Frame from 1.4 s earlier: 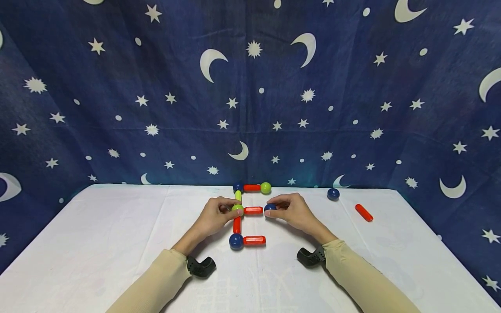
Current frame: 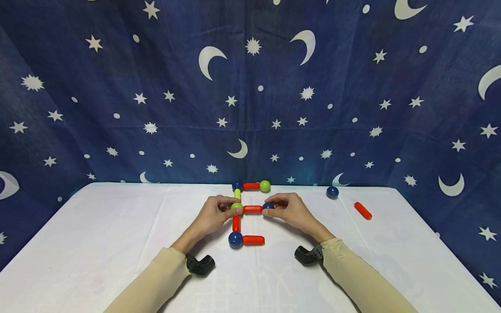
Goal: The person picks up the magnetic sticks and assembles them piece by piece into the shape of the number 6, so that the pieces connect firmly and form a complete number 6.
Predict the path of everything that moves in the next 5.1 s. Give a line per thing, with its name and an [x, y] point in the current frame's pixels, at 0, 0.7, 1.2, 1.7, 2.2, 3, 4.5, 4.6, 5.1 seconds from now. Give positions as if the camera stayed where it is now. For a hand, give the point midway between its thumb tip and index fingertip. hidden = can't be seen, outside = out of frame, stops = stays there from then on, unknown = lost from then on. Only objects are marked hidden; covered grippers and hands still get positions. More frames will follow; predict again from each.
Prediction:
red magnetic stick: [362, 210] [362, 210] [362, 210] [362, 210] [362, 210] [362, 210] [280, 223] [279, 223] [276, 221]
right hand: [266, 208] [266, 209] [273, 206] [316, 203] [344, 198] [356, 211] [279, 219] [277, 218] [274, 217]

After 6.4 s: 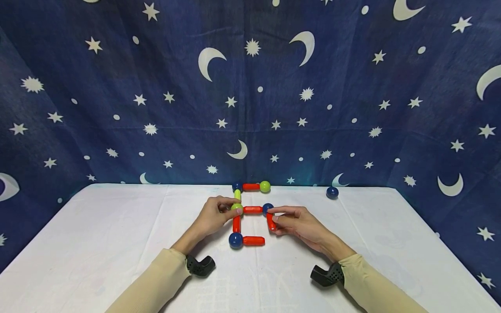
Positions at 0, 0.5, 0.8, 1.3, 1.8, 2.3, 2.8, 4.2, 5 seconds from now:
blue magnetic ball: [332, 193] [332, 193] [332, 193] [332, 193] [332, 193] [332, 193] [327, 194] [271, 237] [271, 237]
right hand: [273, 218] [274, 219] [274, 219] [286, 209] [316, 190] [334, 188] [327, 193] [268, 241] [268, 240]

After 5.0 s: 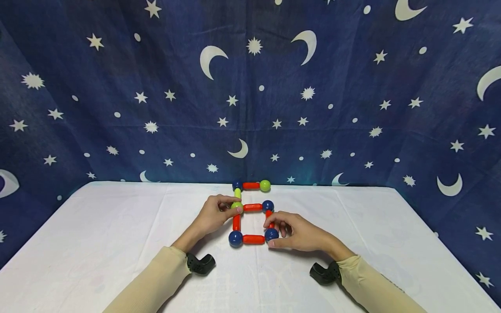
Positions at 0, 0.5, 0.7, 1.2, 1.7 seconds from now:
left hand: [243, 207] [243, 207] [242, 207] [247, 233] [244, 239]

